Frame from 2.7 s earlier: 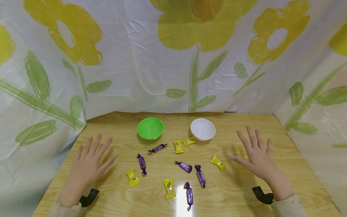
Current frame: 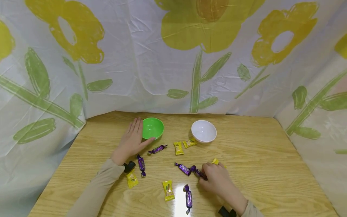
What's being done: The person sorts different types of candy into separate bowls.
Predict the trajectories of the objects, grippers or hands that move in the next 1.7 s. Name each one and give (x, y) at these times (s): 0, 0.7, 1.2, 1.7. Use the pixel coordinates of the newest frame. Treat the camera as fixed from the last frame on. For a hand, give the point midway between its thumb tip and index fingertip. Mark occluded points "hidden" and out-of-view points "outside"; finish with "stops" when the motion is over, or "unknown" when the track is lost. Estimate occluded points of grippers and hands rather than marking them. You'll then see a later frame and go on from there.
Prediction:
purple wrapped candy: (200, 174) (196, 154) (185, 141) (171, 124)
right hand: (200, 177) (196, 158) (185, 144) (169, 127)

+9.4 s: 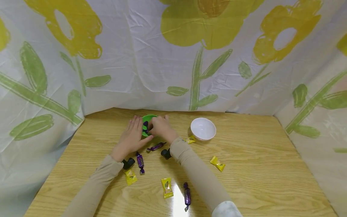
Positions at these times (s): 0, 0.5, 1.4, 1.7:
right hand: (146, 131) (148, 130) (147, 126) (154, 125)

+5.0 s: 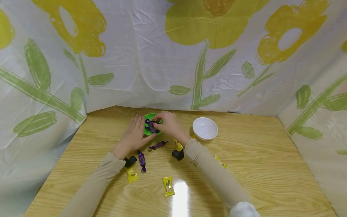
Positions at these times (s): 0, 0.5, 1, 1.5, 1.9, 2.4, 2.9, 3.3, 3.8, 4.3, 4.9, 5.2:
purple wrapped candy: (159, 145) (159, 145) (159, 145) (159, 145) (159, 145) (159, 145) (157, 149) (160, 152) (159, 141) (155, 124) (153, 128) (153, 129)
right hand: (150, 122) (147, 128) (148, 130) (147, 122) (154, 131) (157, 145) (156, 149) (159, 151) (157, 141) (152, 125) stops

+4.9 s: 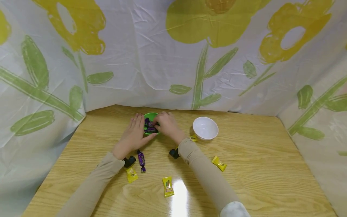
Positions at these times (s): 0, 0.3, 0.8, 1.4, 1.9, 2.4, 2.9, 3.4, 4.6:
purple wrapped candy: (142, 159) (142, 159) (142, 159) (142, 159) (141, 160) (143, 157) (151, 154) (154, 132) (152, 128)
right hand: (151, 125) (152, 126) (150, 122) (142, 142) (140, 158) (143, 159) (152, 156) (154, 136) (152, 125)

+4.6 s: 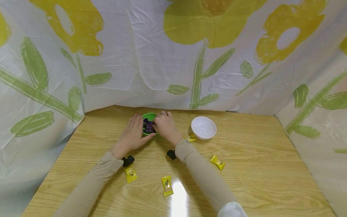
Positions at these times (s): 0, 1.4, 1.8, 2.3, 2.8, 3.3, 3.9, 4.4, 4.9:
yellow candy packet: (178, 145) (178, 145) (178, 145) (179, 146) (179, 154) (196, 155) (205, 127) (200, 129) (198, 131)
left hand: (145, 124) (149, 121) (163, 115) (186, 119) (197, 125) stops
right hand: (150, 125) (159, 128) (173, 137) (174, 146) (179, 156) (194, 156) (202, 128) (199, 130) (198, 130)

